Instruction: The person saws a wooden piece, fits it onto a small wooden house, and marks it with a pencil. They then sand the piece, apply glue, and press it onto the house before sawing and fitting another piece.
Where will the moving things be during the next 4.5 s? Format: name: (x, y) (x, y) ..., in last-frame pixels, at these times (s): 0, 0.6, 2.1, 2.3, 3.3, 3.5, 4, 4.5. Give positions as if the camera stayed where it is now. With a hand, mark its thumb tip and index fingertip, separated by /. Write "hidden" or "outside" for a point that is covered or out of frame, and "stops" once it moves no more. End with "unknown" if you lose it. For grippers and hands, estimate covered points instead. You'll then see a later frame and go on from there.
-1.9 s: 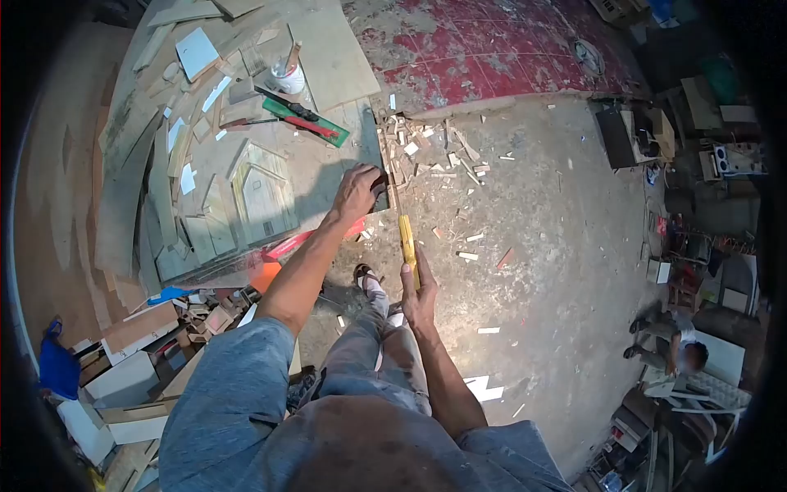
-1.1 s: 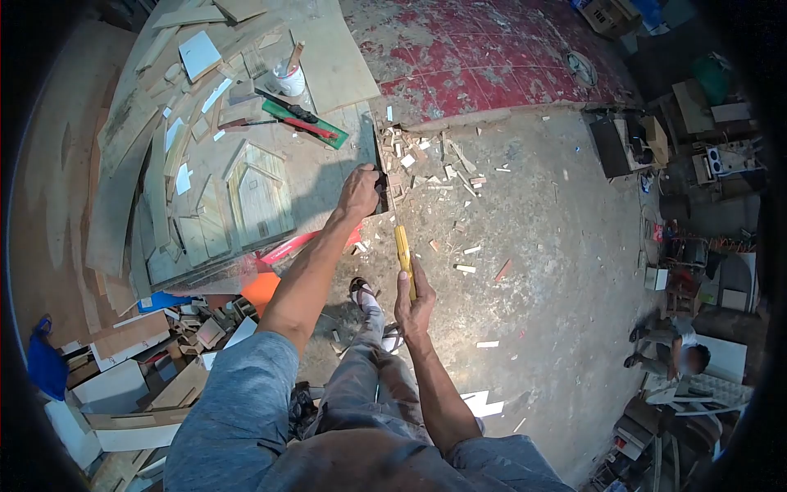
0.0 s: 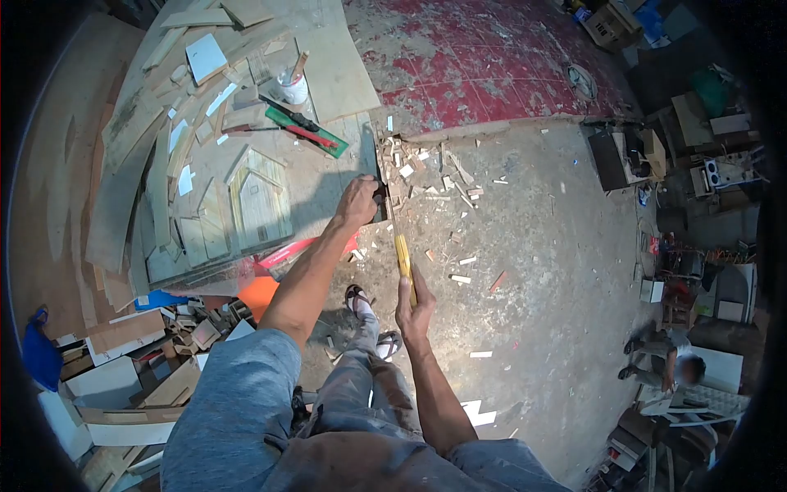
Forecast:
hand saw with yellow handle: (395, 221) (394, 221) (379, 186) (376, 176) (384, 181) (383, 167) (376, 169) (378, 159)
short thin wooden strip: (380, 191) (379, 191) (378, 187) (379, 186) (376, 176) stops
left hand: (370, 195)/(375, 193) (367, 196)/(375, 192) (379, 194)/(380, 188) (379, 191)/(380, 184) (378, 183)/(380, 178) stops
right hand: (407, 282)/(411, 269) (404, 277)/(412, 263) (397, 225)/(406, 213) (391, 206)/(400, 195) (409, 234)/(418, 218) (400, 201)/(408, 192) (403, 205)/(413, 196) (398, 177)/(403, 171)

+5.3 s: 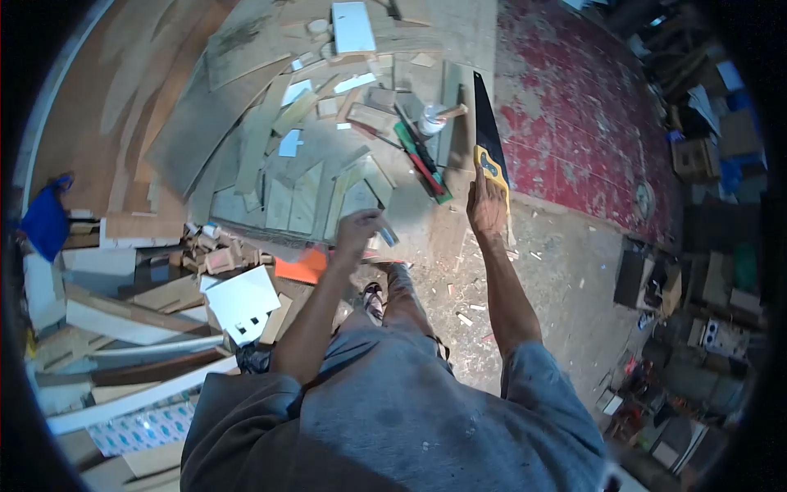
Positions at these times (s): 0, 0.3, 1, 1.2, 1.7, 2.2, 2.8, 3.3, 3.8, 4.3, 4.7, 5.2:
hand saw with yellow handle: (487, 138) (465, 136) stops
short thin wooden strip: (386, 232) (343, 186) (350, 184) (350, 186) (350, 185) (352, 185) stops
left hand: (381, 222)/(380, 211) (328, 190)/(324, 182) (339, 189)/(339, 185) (342, 192)/(342, 187) (340, 191)/(345, 182) (349, 186)/(353, 181) (349, 185)/(355, 180) (349, 179)/(353, 176) (352, 180)/(356, 177) stops
right hand: (474, 185)/(482, 164) (456, 187)/(465, 166) (394, 213)/(397, 200) (392, 213)/(397, 200) (381, 197)/(378, 192) (381, 198)/(375, 199) (376, 194)/(377, 199) (382, 193)/(377, 190) (378, 194)/(374, 194) stops

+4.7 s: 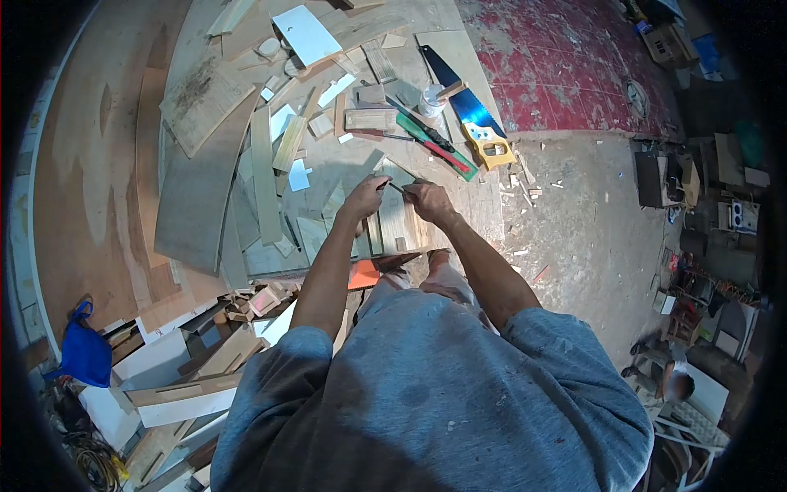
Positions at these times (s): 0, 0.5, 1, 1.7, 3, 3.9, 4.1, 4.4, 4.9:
left hand: (381, 189)/(389, 178) (380, 192)/(384, 183) (381, 193)/(385, 181) (386, 201)/(384, 185) (391, 206)/(375, 189) (338, 250)/(336, 254) (320, 252)/(317, 252) (310, 278)/(308, 278) (311, 295)/(308, 295)
right hand: (410, 195)/(409, 195) (407, 195)/(410, 194) (406, 192)/(408, 194) (399, 192)/(398, 188) (415, 206)/(408, 188) (425, 242)/(420, 231) (374, 248)/(374, 245) (342, 262)/(339, 257) (332, 223)/(327, 218)

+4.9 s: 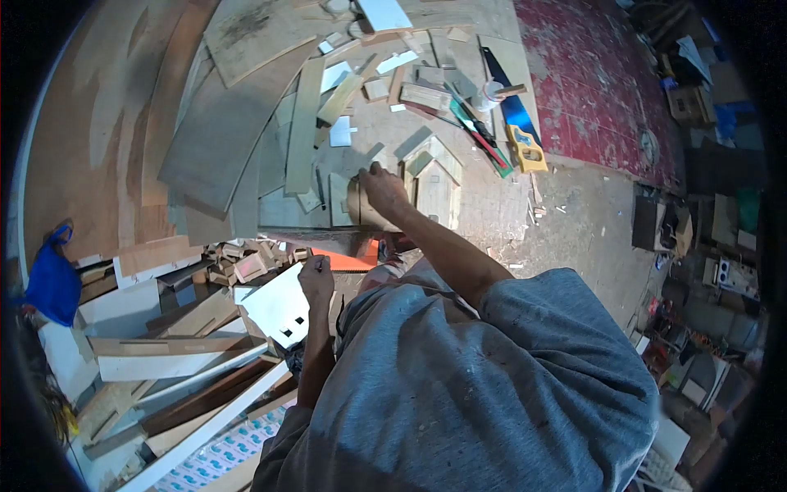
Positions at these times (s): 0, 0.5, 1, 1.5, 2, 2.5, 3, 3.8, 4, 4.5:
dark pencil: (449, 123) (449, 123) (449, 123) (454, 135) (474, 194) (422, 192) (450, 199) (452, 195) (450, 196) (477, 201)
red utility knife: (488, 149) (488, 149) (495, 154) (502, 159) (487, 149) stops
left hand: (328, 257)/(324, 257) (332, 227)/(327, 220) (306, 264)/(304, 279) (335, 257)/(331, 262) (400, 191)/(403, 162) (415, 192)/(422, 159) (434, 194)/(448, 162) (433, 193)/(453, 172) (431, 193)/(453, 172) (441, 187)/(457, 167)
right hand: (372, 185)/(367, 179) (484, 173)/(486, 164) (485, 131)/(482, 123) (460, 141)/(461, 136) (474, 201)/(477, 198) (428, 201)/(432, 196) (454, 203)/(458, 200) (458, 200)/(460, 192) (455, 201)/(458, 194) (483, 200)/(486, 191)

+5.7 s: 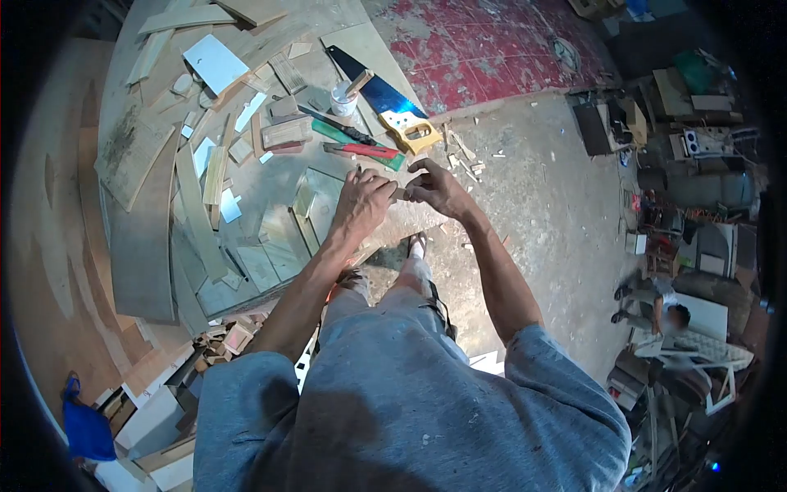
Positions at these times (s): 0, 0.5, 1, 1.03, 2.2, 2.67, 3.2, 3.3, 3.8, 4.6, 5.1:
hand saw with yellow handle: (385, 101) (395, 98) (504, 173) (500, 181) (471, 234) (470, 231) (468, 232) (470, 231) (473, 238) (473, 244) (473, 238)
short thin wooden strip: (398, 193) (422, 188) (434, 189) (435, 189) (442, 197) stops
left hand: (393, 200)/(396, 186) (426, 196)/(418, 183) (426, 196)/(430, 187) (427, 196)/(431, 187) (439, 206)/(441, 200) (431, 204)/(435, 202) stops
right hand: (409, 189)/(410, 174) (421, 146)/(418, 125) (511, 223)/(511, 200) (505, 232)/(507, 208) (476, 280)/(477, 262) (476, 275)/(478, 257) (477, 274)/(475, 261) (478, 273)/(477, 258) (481, 277)/(481, 263) stops

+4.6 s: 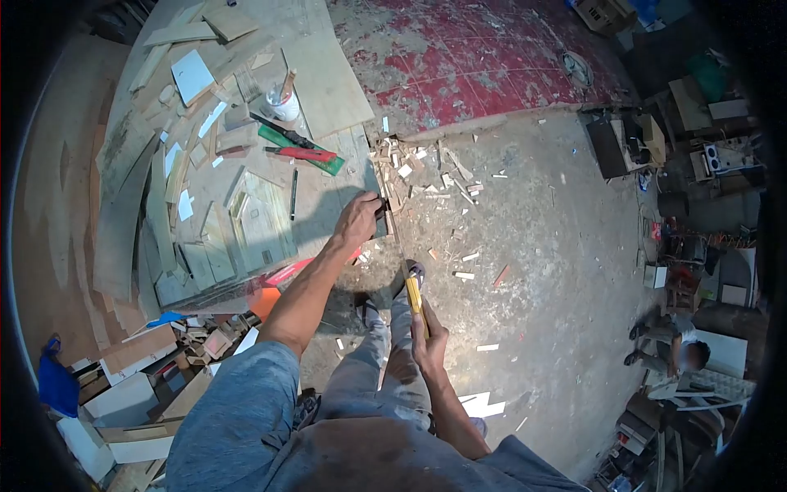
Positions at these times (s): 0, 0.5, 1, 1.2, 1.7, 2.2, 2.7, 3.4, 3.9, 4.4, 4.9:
hand saw with yellow handle: (403, 260) (401, 251) (397, 237) (397, 239) (396, 255) (379, 226) (374, 195) (376, 196) (419, 191) (327, 98) (293, 97)
short thin wooden strip: (382, 205) (381, 203) (381, 204) (380, 201) (376, 196) (375, 196) (377, 195) (377, 195) (376, 193) (276, 234) (178, 265)
left hand: (373, 211)/(377, 209) (371, 211)/(378, 210) (368, 210)/(376, 208) (373, 210)/(378, 207) (372, 206)/(371, 202) (373, 205)/(375, 201) (375, 202)/(378, 198) (375, 204)/(378, 197) (373, 203)/(375, 198) (273, 228)/(270, 216) (179, 256)/(179, 246)
right hand: (416, 307)/(422, 291) (416, 304)/(421, 288) (412, 290)/(418, 273) (411, 287)/(415, 274) (414, 323)/(420, 297) (406, 281)/(415, 259) (394, 225)/(401, 212) (400, 221)/(408, 209) (455, 235)/(459, 223) (350, 144)/(344, 123) (302, 183)/(302, 172)

